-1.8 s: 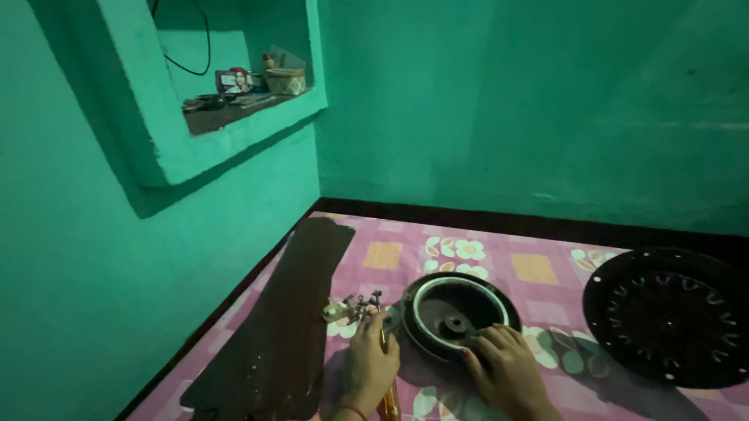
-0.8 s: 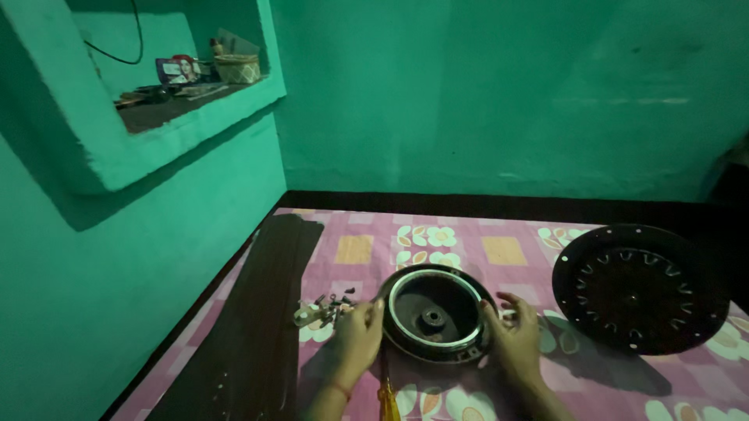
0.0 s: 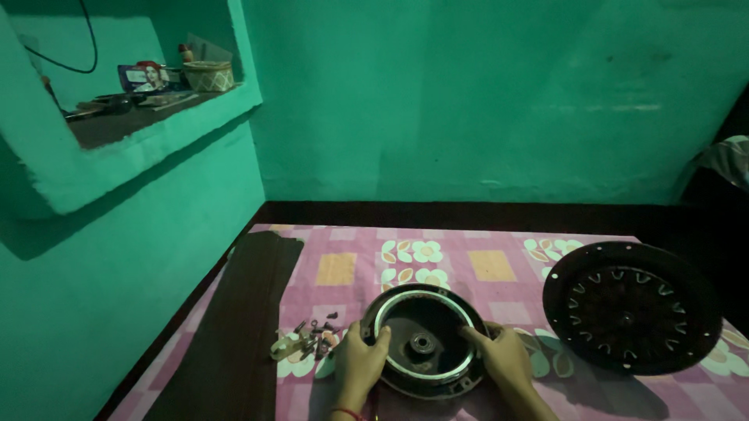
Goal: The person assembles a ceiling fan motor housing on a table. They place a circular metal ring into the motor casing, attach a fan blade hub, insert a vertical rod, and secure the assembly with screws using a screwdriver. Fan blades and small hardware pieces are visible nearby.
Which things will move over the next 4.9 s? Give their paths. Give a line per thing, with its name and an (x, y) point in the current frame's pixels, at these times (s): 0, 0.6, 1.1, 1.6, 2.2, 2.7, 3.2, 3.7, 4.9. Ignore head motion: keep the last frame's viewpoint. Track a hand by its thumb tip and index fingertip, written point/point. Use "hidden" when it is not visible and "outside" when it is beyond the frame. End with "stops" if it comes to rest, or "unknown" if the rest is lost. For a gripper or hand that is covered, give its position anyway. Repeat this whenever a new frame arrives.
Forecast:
round motor casing with silver ring: (424, 340) (425, 332) (429, 317) (437, 326) (438, 326) (435, 341) stops
left hand: (387, 327)/(372, 325) (382, 322)/(376, 315) (387, 323)/(361, 302) (378, 344)/(380, 316) (392, 346)/(377, 313) (395, 324)/(379, 308) (383, 325)/(378, 307) (376, 327)/(379, 335) (376, 319)/(374, 318)
right hand: (464, 331)/(471, 331) (467, 324)/(475, 315) (470, 324)/(489, 305) (473, 336)/(500, 308) (472, 333)/(504, 303) (478, 321)/(499, 299) (488, 317)/(496, 308) (497, 327)/(492, 330) (492, 327)/(487, 327)

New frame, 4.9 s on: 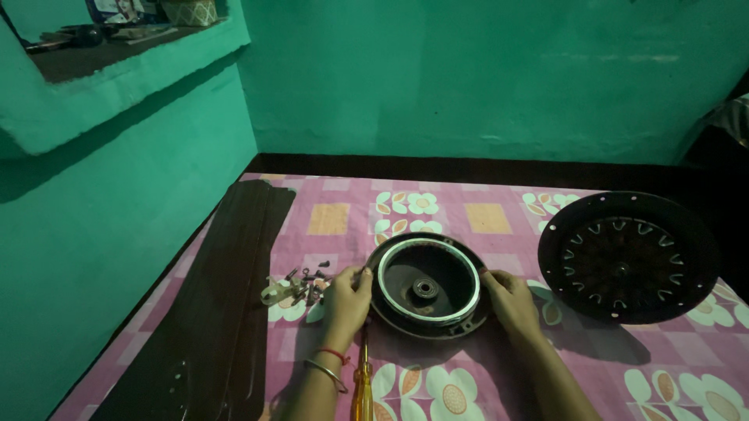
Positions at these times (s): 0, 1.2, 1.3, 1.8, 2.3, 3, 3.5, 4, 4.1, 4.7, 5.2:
small beige strip: (275, 292) (275, 292) (275, 292) (275, 292) hidden hidden hidden (213, 314) (214, 316) (294, 345) (290, 341)
left hand: (369, 267)/(367, 266) (371, 274)/(370, 277) (372, 275)/(369, 280) (363, 269)/(360, 268) (293, 261)/(290, 257) (265, 269)/(262, 263) (291, 284)/(280, 279) (263, 279)/(254, 274) (264, 286)/(259, 287) (295, 304)/(282, 304) (328, 274)/(320, 262)
right hand: (484, 274)/(480, 275) (485, 270)/(482, 257) (485, 269)/(482, 260) (484, 262)/(493, 245) (422, 310)/(422, 272) (405, 292)/(400, 266) (354, 301)/(348, 271) (350, 299)/(345, 274) (350, 300)/(344, 274) (353, 299)/(350, 279) (363, 288)/(360, 271)

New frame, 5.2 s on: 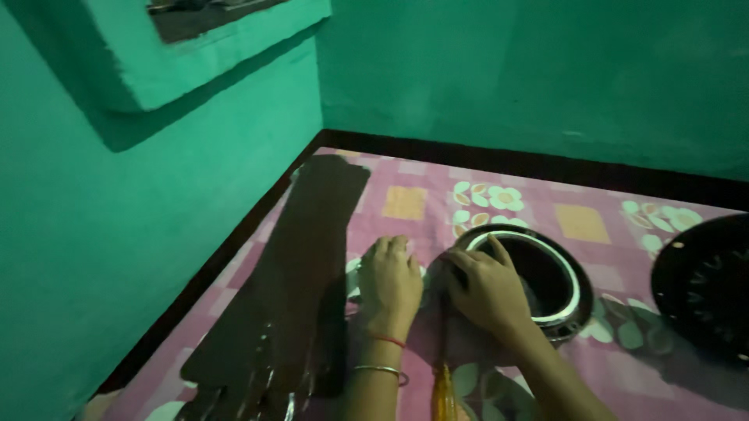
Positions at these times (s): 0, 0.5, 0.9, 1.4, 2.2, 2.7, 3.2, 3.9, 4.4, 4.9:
black fan motor cover with stator and rod: (714, 290) (714, 290) (714, 290) (714, 290) outside outside outside outside outside outside
left hand: (413, 255)/(406, 241) (485, 272)/(467, 240) (494, 277)/(475, 241) (552, 335)/(539, 279) (554, 340)/(539, 309) (570, 336)/(559, 291) (727, 312)/outside outside outside outside
right hand: (449, 274)/(446, 257) (596, 305)/(599, 275) (605, 320)/(606, 284) outside (686, 319)/outside outside outside outside outside outside

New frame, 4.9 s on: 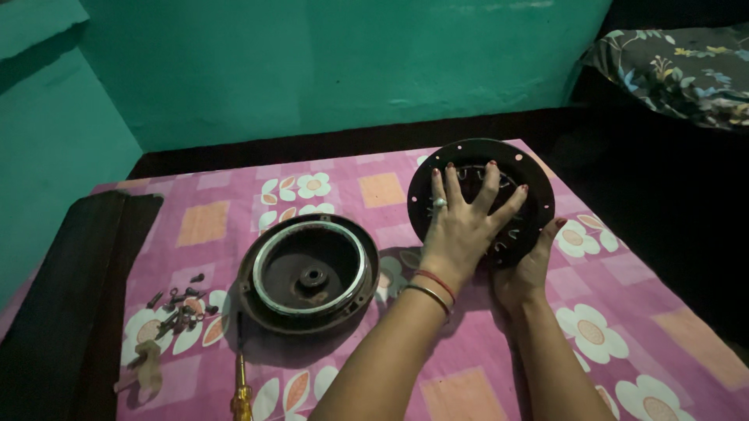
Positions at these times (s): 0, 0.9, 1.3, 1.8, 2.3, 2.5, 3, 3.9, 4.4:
black fan motor cover with stator and rod: (481, 205) (475, 202) (473, 203) (474, 202) (474, 201) (473, 201) (468, 201) (481, 205) (437, 220)
left hand: (484, 222)/(527, 183) (491, 250)/(502, 179) (501, 259)/(495, 177) (516, 238)/(455, 156) (477, 213)/(520, 181) (460, 223)/(521, 206) (506, 236)/(430, 160) (472, 179)/(425, 130) (420, 175)/(401, 147)
right hand: (567, 221)/(521, 191) (557, 220)/(510, 193) (558, 213)/(512, 187) (556, 213)/(507, 187) (555, 212)/(514, 188) (557, 215)/(511, 193) (550, 207)/(499, 189) (524, 207)/(512, 202) (500, 228)/(473, 208)

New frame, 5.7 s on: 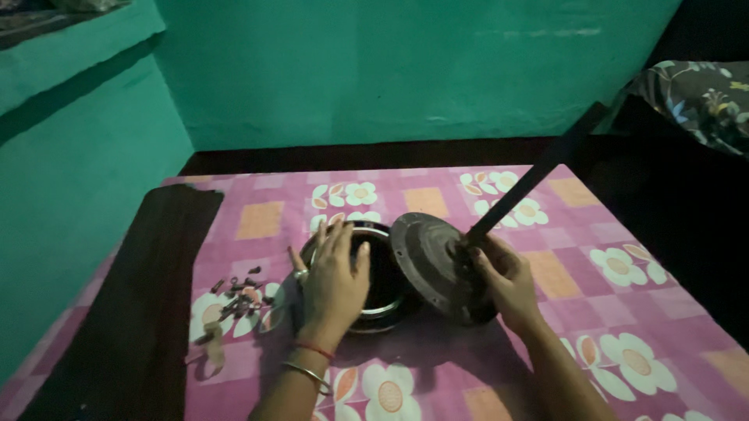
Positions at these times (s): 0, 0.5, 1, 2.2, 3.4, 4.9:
round motor casing with silver ring: (363, 276) (363, 278) (366, 281) (357, 300) (368, 298) (368, 298)
black fan motor cover with stator and rod: (445, 267) (448, 271) (443, 265) (354, 266) (367, 273) (364, 277)
left hand: (365, 247)/(349, 223) (300, 262)/(304, 247) (299, 269)/(310, 257) (277, 269)/(305, 255) (300, 268)/(300, 253) (363, 208)/(378, 217)
right hand: (477, 252)/(472, 234) (541, 202)/(490, 226) (541, 202)/(489, 227) (385, 194)/(368, 234) (429, 233)/(419, 232) (402, 336)/(419, 249)

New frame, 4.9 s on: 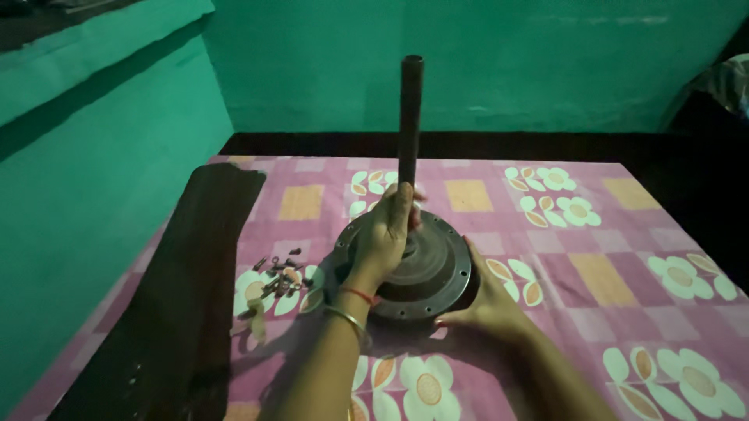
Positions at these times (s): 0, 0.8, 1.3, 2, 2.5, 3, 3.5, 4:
round motor casing with silver ring: (404, 287) (419, 284) (404, 280) (403, 285) (404, 287) (399, 285) stops
black fan motor cover with stator and rod: (403, 262) (391, 231) (393, 246) (396, 253) (394, 258) stops
left hand: (406, 192)/(418, 202) (283, 158)/(334, 180) (342, 164)/(373, 188) (368, 165)/(392, 201) (375, 169)/(394, 205) (384, 170)/(404, 209) (396, 181)/(413, 214) (391, 179)/(405, 218)
right hand: (438, 324)/(457, 238) (431, 330)/(459, 234) (449, 318)/(457, 240) (467, 280)/(463, 260) (466, 283)/(459, 261) (461, 284)/(468, 235) (489, 259)/(470, 236) (438, 314)/(481, 224)

